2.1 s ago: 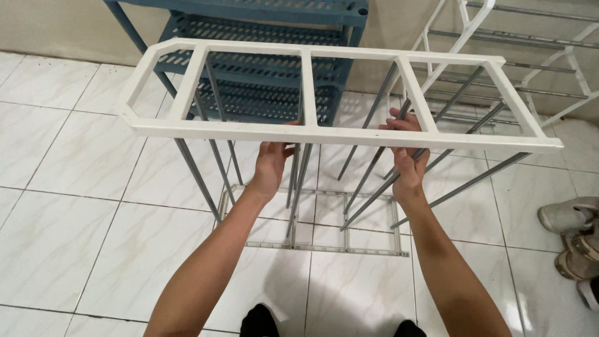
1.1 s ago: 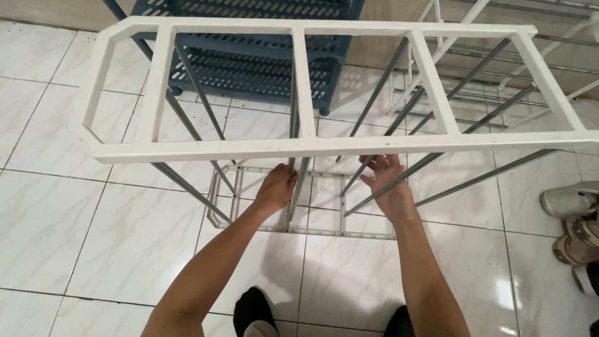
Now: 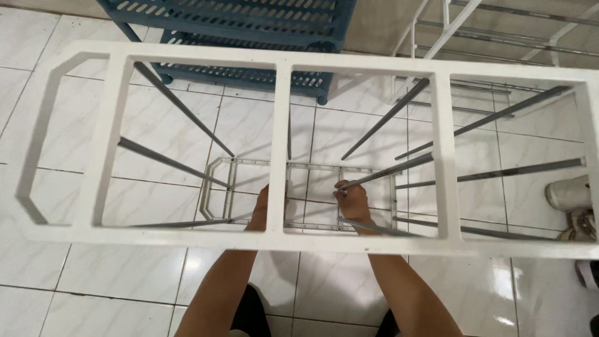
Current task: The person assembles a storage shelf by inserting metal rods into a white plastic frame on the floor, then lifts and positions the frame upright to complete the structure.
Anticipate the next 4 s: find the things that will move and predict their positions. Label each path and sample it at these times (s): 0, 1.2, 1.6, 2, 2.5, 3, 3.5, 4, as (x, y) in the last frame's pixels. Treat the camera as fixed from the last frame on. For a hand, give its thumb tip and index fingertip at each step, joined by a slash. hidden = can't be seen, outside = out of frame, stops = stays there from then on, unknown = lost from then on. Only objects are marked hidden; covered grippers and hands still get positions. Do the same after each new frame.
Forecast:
white plastic shelf frame with gray metal rods: (280, 154) (310, 92) (314, 73) (303, 79) (322, 85) (315, 101) (311, 94) (301, 100)
left hand: (289, 195)/(287, 192) (300, 182)/(297, 178) (299, 175)/(297, 170) (293, 171)/(295, 165) (302, 172)/(300, 168) (303, 171)/(304, 167) (298, 173)/(298, 170) (296, 177)/(297, 170)
right hand: (335, 194)/(337, 191) (349, 181)/(354, 177) (354, 172)/(356, 169) (359, 169)/(359, 167) (364, 173)/(362, 172) (361, 174)/(361, 173) (360, 174)/(357, 174) (356, 174)/(356, 172)

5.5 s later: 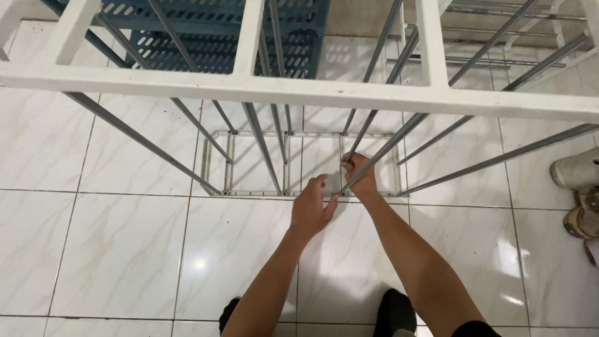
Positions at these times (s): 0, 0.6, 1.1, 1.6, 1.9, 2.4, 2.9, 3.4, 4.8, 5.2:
white plastic shelf frame with gray metal rods: (271, 89) (286, 121) (293, 147) (283, 122) (282, 133) (276, 155) (272, 175) (271, 102) (269, 182) (269, 163)
left hand: (333, 197)/(324, 180) (352, 182)/(349, 177) (355, 182)/(351, 176) (339, 166)/(340, 152) (342, 163)/(344, 152) (344, 163)/(339, 160) (345, 164)/(342, 156) (339, 164)/(338, 159) (341, 162)/(341, 158) (341, 157)/(339, 155)
right hand: (345, 161)/(343, 162) (359, 197)/(359, 190) (405, 186)/(412, 178) (413, 178)/(411, 177) (410, 181)/(407, 175) (408, 160)/(411, 149) (402, 157)/(400, 154) (401, 156)/(398, 154) (394, 157)/(394, 154) (396, 156)/(393, 157)

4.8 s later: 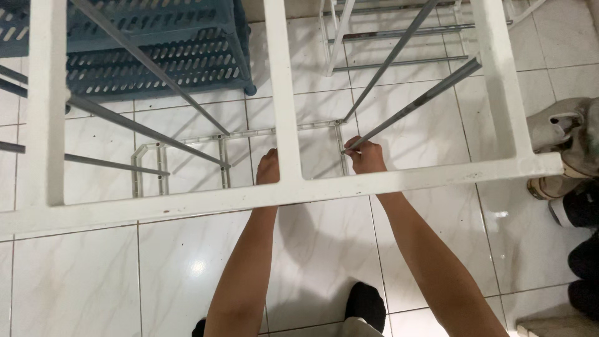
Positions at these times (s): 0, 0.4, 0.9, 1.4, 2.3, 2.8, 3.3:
white plastic shelf frame with gray metal rods: (215, 197) (213, 177) (211, 197) (211, 174) (214, 201) (205, 154) (208, 153)
left hand: (290, 164)/(290, 160) (292, 158)/(291, 155) (289, 165)/(285, 163) (277, 194)/(278, 191) (323, 185)/(322, 169) (330, 193)/(331, 178) (328, 189)/(332, 185)
right hand: (348, 150)/(348, 147) (349, 149)/(346, 151) (348, 151)/(345, 148) (346, 148)/(346, 146) (345, 153)/(343, 148) (356, 189)/(353, 176) (353, 185)/(349, 182)

